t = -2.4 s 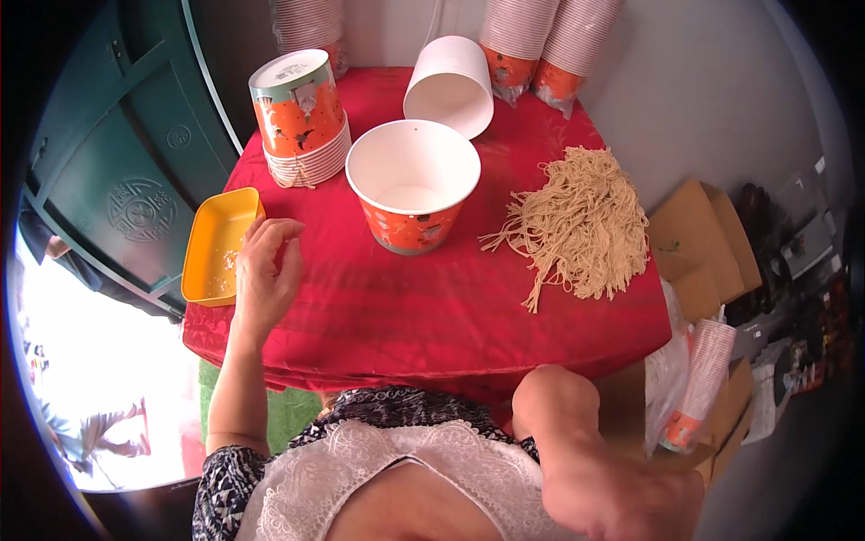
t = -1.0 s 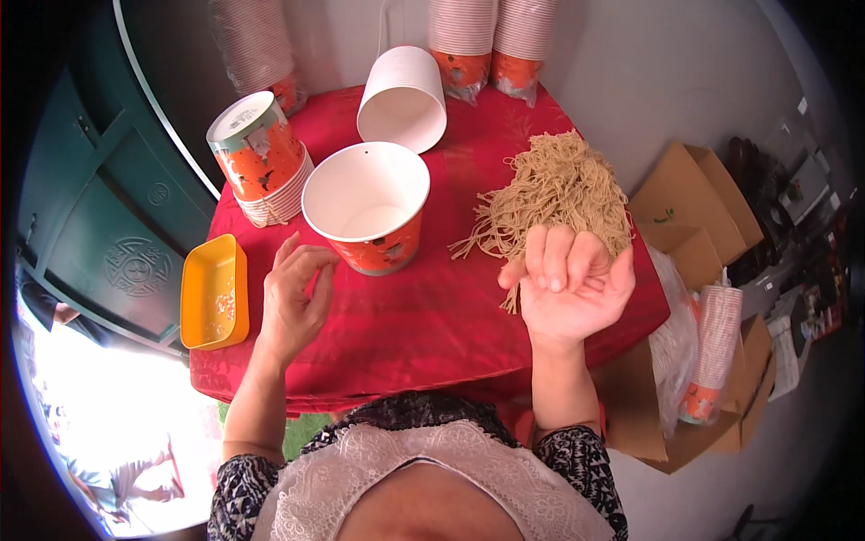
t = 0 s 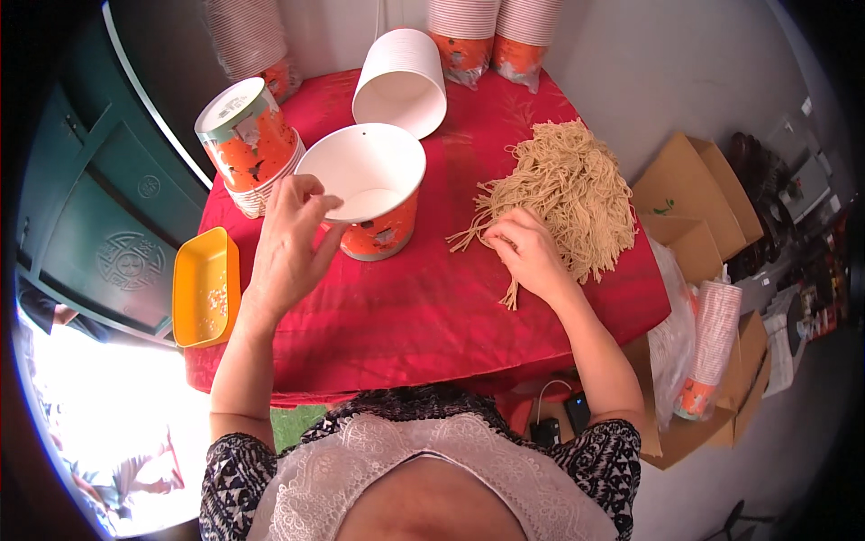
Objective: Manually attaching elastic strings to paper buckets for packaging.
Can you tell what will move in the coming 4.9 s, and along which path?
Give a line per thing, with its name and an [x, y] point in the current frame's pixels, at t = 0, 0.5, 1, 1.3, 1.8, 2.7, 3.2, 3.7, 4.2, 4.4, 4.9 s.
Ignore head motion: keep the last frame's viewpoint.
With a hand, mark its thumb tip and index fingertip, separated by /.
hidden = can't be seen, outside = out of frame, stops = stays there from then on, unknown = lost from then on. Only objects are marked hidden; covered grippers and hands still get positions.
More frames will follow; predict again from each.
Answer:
tan elastic string: hidden hidden hidden hidden [442, 262] [438, 282] [454, 268] [449, 262] [450, 260] [450, 261] [463, 266]
left hand: [334, 226]/[332, 196] [345, 237]/[337, 227] [337, 245]/[328, 233] [332, 247]/[323, 236] [324, 258]/[317, 248] [344, 298]/[338, 299] [307, 262]/[299, 268] [297, 268]/[289, 274] [335, 193]/[349, 176] [367, 221]/[368, 220] [381, 264]/[371, 268]
right hand: [494, 240]/[494, 234] [465, 228]/[464, 226] [456, 234]/[458, 235] [457, 233]/[457, 234] [386, 307]/[386, 304] [369, 305]/[373, 304] [378, 272]/[392, 282] [372, 257]/[386, 265] [371, 232]/[379, 242] [372, 233]/[379, 240] [401, 250]/[392, 273]

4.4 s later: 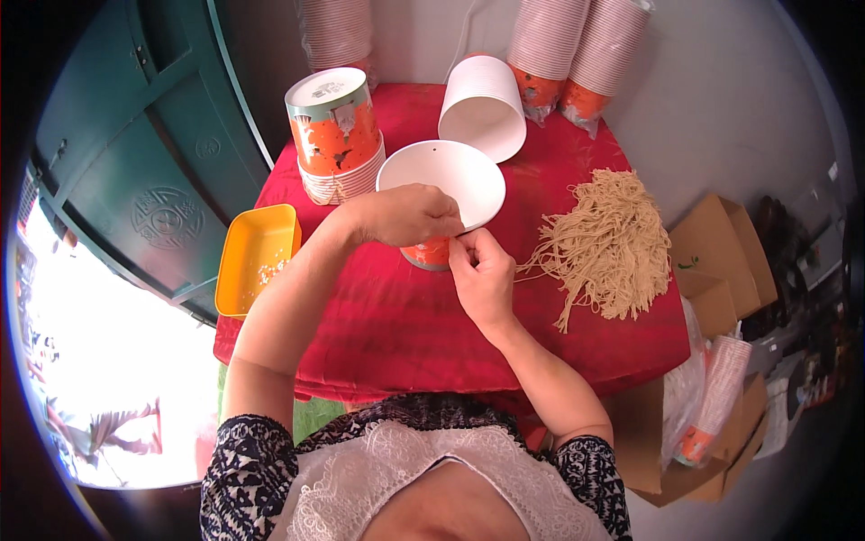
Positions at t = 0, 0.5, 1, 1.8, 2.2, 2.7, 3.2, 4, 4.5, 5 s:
orange printed paper bucket: [441, 200] [443, 208] [416, 197] [410, 213] stops
tan elastic string: [522, 280] [534, 285] [533, 288] [531, 289] [504, 274] [464, 293] [474, 313] stops
left hand: [453, 229]/[450, 229] [460, 272]/[449, 274] [444, 248]/[437, 249] [449, 254]/[446, 259] [449, 262]/[448, 261] [451, 263]/[449, 260] [448, 265]/[447, 263] [452, 260]/[446, 259] [448, 264]/[448, 257] [442, 261]/[445, 250]
right hand: [453, 241]/[459, 249] [480, 262]/[468, 282] [463, 241]/[463, 261] [460, 252]/[468, 258] [472, 264]/[474, 269] [457, 293]/[471, 297] [461, 257]/[461, 248] [463, 259]/[465, 256] [462, 256]/[460, 247] [465, 254]/[455, 240]

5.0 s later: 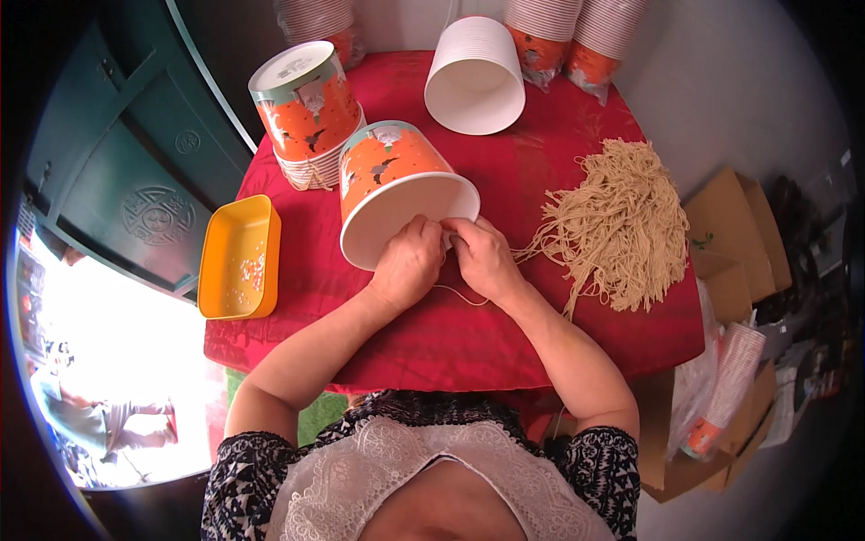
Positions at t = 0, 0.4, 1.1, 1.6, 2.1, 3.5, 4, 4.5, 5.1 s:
tan elastic string: [473, 303] [472, 303] [471, 304] [472, 303] [473, 304] [468, 299] [459, 262] [453, 251] [468, 298]
left hand: [433, 245]/[435, 233] [436, 246]/[434, 236] [429, 248]/[430, 242] [437, 253]/[432, 256] [444, 250]/[442, 247] [440, 243]/[437, 244] [442, 241]/[438, 248] [438, 234]/[437, 242] [431, 250]/[429, 242]
right hand: [458, 237]/[446, 221] [457, 235]/[444, 223] [459, 252]/[463, 247] [466, 259]/[462, 254] [456, 255]/[458, 251] [469, 244]/[466, 238] [448, 251]/[452, 235] [446, 244]/[450, 236] [448, 240]/[449, 239]

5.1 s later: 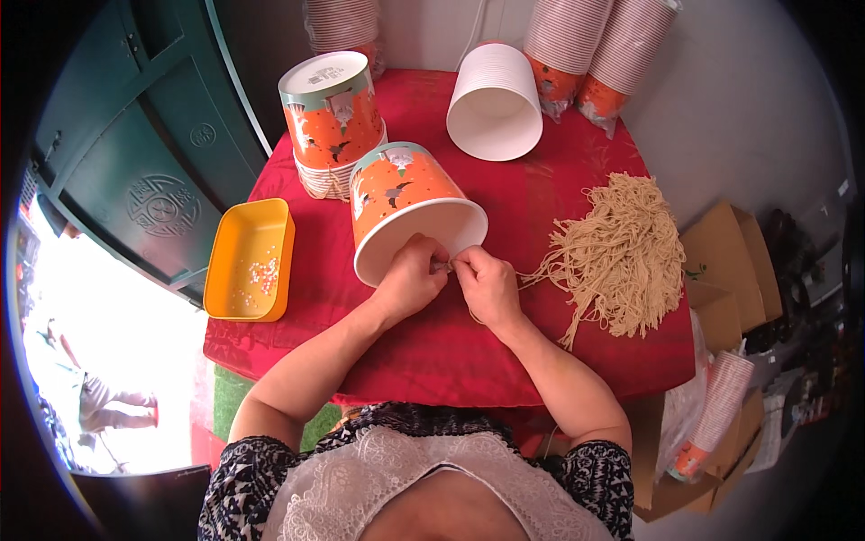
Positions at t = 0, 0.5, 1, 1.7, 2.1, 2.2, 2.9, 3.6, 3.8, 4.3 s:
tan elastic string: [474, 318] [455, 268] [453, 267] [475, 320] [474, 322] [474, 323] [474, 321] [452, 280] [450, 278] [479, 316]
right hand: [458, 261]/[460, 259] [457, 262]/[464, 258] [458, 268]/[460, 267] [454, 266]/[455, 263] [454, 264]/[455, 265] [453, 265]/[454, 266] [466, 272]/[456, 266] [469, 283]/[462, 282] [468, 282]/[460, 282] [466, 251]/[475, 259]

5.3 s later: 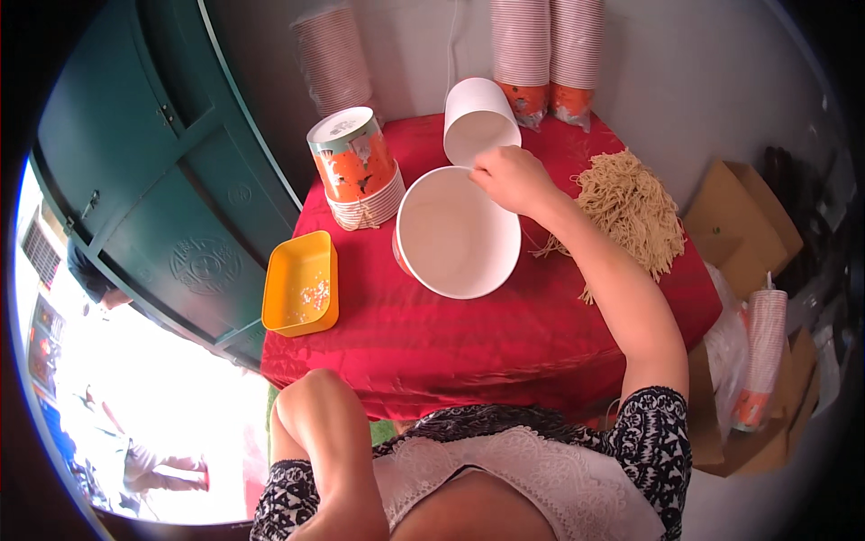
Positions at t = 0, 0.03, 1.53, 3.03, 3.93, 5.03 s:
orange printed paper bucket: [457, 233] [455, 233] [442, 235] [418, 237] stops
tan elastic string: [527, 237] [527, 237] [512, 218] [482, 225] [465, 225] [453, 229]
right hand: [477, 173]/[487, 178] [471, 172]/[482, 177] [477, 194]/[485, 196] [573, 232]/[533, 229] [481, 282]/[487, 286] [465, 263]/[473, 264]

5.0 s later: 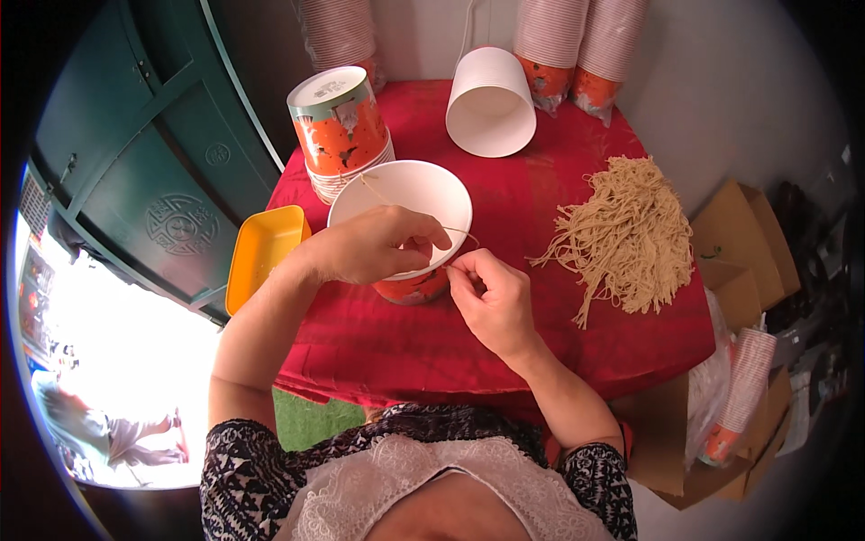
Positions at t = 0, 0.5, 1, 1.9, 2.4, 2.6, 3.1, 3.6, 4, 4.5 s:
orange printed paper bucket: [401, 231] [401, 231] [401, 231] [400, 231] [417, 182] [428, 207] [442, 206] [430, 211] stops
tan elastic string: [443, 227] [446, 228] [450, 229] [444, 224] [397, 198] [430, 215] [438, 234] [412, 240] [432, 241] [427, 312]
left hand: [422, 258]/[439, 246] [421, 261]/[439, 252] [430, 262]/[442, 258] [418, 253]/[410, 255] [428, 240]/[423, 236] [435, 260]/[431, 254] [454, 267]/[450, 269] [459, 265]/[454, 269] [466, 273]/[465, 268] [464, 267]/[459, 264]
right hand: [452, 269]/[461, 272] [455, 274]/[464, 275] [452, 266]/[460, 269] [473, 255]/[461, 227] [473, 236]/[478, 242] [476, 254]/[482, 261] [485, 277]/[477, 268] [485, 278]/[480, 269] [473, 261]/[456, 241] [473, 260]/[476, 251]

